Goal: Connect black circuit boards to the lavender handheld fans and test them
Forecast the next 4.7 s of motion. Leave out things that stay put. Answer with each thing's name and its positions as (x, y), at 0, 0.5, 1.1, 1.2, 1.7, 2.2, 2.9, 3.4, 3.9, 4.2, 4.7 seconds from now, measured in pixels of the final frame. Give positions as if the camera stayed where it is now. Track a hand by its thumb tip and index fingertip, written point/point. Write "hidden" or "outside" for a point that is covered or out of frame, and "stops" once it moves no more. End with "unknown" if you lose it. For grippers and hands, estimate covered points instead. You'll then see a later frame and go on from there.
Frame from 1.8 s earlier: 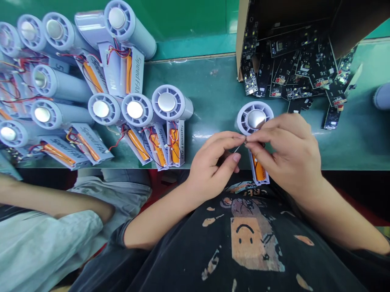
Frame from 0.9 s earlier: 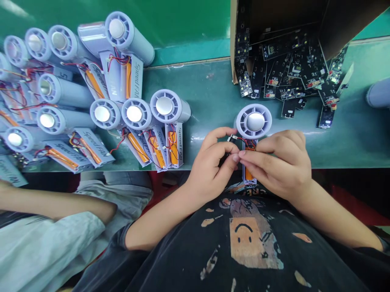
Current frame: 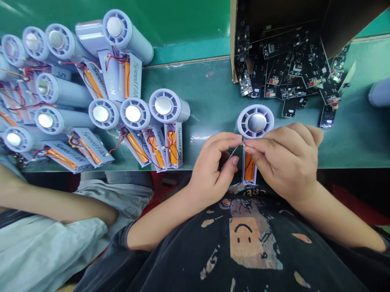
black circuit board: (232, 152) (235, 154) (235, 152) (235, 150) (238, 144) (239, 144) (236, 151) (238, 153) (255, 171) (262, 166) (262, 172)
left hand: (234, 158)/(244, 144) (238, 160)/(247, 147) (237, 157)/(244, 144) (235, 155)/(246, 147) (240, 154)/(244, 158) (240, 155)/(248, 156) (238, 151)/(249, 142) (240, 156)/(254, 147) (256, 252)/(261, 150) (241, 162)/(265, 149) (248, 154)/(256, 152)
right hand: (247, 145)/(246, 148) (248, 145)/(248, 148) (250, 146)/(248, 147) (249, 150)/(250, 150) (249, 149)/(244, 150) (248, 152)/(244, 154) (254, 144)/(249, 147) (252, 142)/(250, 149) (247, 180)/(259, 183) (261, 173)/(264, 190) (254, 175)/(258, 185)

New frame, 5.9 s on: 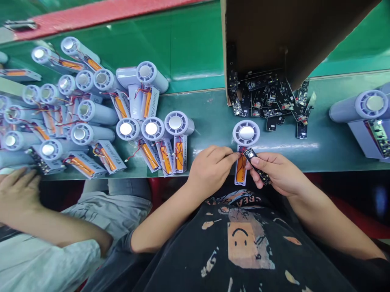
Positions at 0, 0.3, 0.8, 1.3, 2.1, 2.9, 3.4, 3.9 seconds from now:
lavender handheld fan: (244, 147) (244, 146) (242, 148) (242, 144) (242, 141) (237, 148) stops
black circuit board: (257, 165) (258, 165) (256, 165) (259, 164) (258, 160) (256, 160) (251, 154) (249, 154)
left hand: (231, 160)/(238, 155) (232, 159)/(240, 152) (232, 159)/(240, 152) (238, 164)/(242, 156) (237, 144)/(245, 130) (227, 150)/(248, 123) (229, 152)/(230, 132) (230, 152)/(231, 131)
right hand: (249, 158)/(247, 169) (251, 158)/(249, 169) (247, 156)/(248, 168) (250, 155)/(249, 166) (249, 150)/(250, 162) (242, 155)/(249, 166) (248, 157)/(244, 150) (249, 157)/(246, 148)

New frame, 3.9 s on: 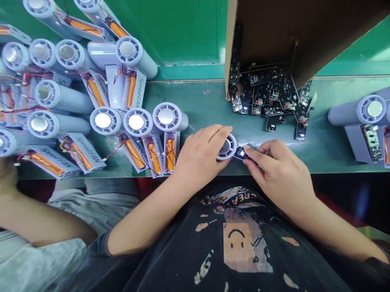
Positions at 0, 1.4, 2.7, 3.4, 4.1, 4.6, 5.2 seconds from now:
lavender handheld fan: (233, 149) (232, 147) (240, 150) (238, 149) (361, 126) stops
black circuit board: (249, 156) (255, 153) (257, 155) (250, 154) (367, 145) stops
lavender handheld fan: (169, 133) (169, 133) (169, 133) (169, 133) (173, 132) (201, 131) (242, 126)
black circuit board: hidden hidden hidden hidden hidden (329, 113) (226, 191)
left hand: (228, 152)/(230, 130) (231, 171)/(234, 154) (240, 153)/(242, 147) (242, 155)/(258, 118) (186, 158)/(184, 145) (198, 154)/(208, 148) (218, 186)/(232, 184)
right hand: (249, 159)/(246, 149) (253, 155)/(246, 144) (262, 162)/(258, 149) (250, 161)/(258, 154) (324, 143)/(367, 124) (328, 126)/(326, 112) (247, 204)/(238, 183)

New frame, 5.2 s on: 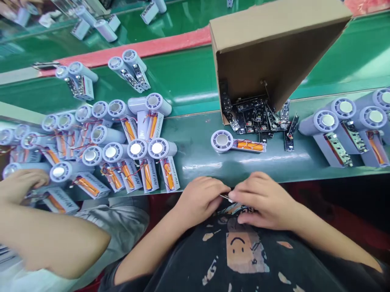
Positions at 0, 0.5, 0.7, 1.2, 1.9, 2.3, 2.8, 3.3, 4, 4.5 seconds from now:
lavender handheld fan: (233, 144) (229, 151) (229, 149) (233, 151) (232, 152) (230, 158) (231, 159) (230, 159) (233, 163) (232, 164)
black circuit board: (226, 197) (220, 171) (221, 165) (215, 160) (223, 167) (215, 169) (237, 180) (219, 168) (216, 168) (212, 165)
left hand: (220, 193)/(232, 192) (224, 174)/(226, 168) (226, 169)/(228, 164) (224, 168)/(221, 162) (227, 171)/(229, 167) (224, 176)/(223, 174) (226, 183)/(225, 181) (224, 177)/(224, 179) (217, 179)/(218, 180) (219, 173)/(218, 176)
right hand: (244, 206)/(234, 187) (236, 177)/(241, 168) (237, 167)/(233, 166) (237, 160)/(233, 161) (240, 162)/(241, 165) (242, 158)/(244, 165) (249, 157)/(250, 159) (232, 175)/(230, 175) (241, 163)/(240, 167) (235, 182)/(237, 185)

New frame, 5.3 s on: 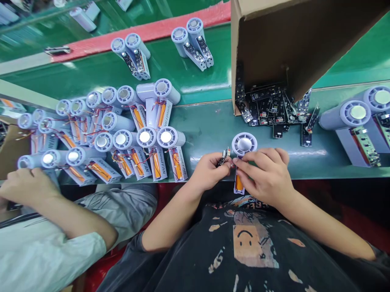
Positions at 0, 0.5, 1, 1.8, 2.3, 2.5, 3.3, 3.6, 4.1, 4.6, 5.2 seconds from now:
black circuit board: (224, 157) (217, 165) (222, 168) (229, 166) (228, 167) (229, 166) (229, 166) (231, 167) (228, 167) (233, 168) (226, 166)
left hand: (232, 165)/(230, 170) (219, 161)/(228, 163) (224, 171)/(234, 158) (225, 170)/(236, 157) (227, 169)/(238, 156) (228, 169)/(238, 156) (229, 168)/(238, 154) (229, 170)/(239, 154) (228, 168)/(231, 158) (238, 168)/(238, 164) (229, 167)/(234, 158)
right hand: (237, 168)/(234, 162) (240, 162)/(238, 163) (235, 164)/(236, 166) (237, 162)/(238, 171) (238, 163)/(240, 173) (238, 162)/(241, 173) (236, 160)/(240, 170) (238, 161)/(240, 172) (242, 163)/(237, 162) (245, 164)/(242, 166) (250, 170)/(246, 171)

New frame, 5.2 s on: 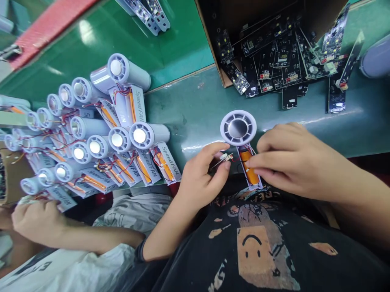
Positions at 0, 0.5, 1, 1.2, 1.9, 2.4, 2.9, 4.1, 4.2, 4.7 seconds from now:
black circuit board: (221, 161) (216, 155) (224, 152) (222, 152) (219, 164) (219, 168) (223, 162) (224, 161) (226, 160) (229, 160)
left hand: (224, 161)/(230, 149) (211, 168)/(234, 162) (222, 165)/(244, 151) (221, 163)/(242, 151) (221, 167)/(230, 156) (231, 165)/(230, 169) (230, 169)/(223, 153) (229, 170)/(227, 155) (230, 170)/(230, 155) (231, 169)/(231, 156)
right hand: (253, 163)/(248, 163) (277, 142)/(262, 143) (255, 157)/(250, 162) (260, 151)/(257, 157) (241, 167)/(238, 168) (236, 167)/(236, 163) (241, 154)/(241, 163) (240, 153)/(249, 168) (241, 152)/(250, 169) (243, 151)/(249, 166)

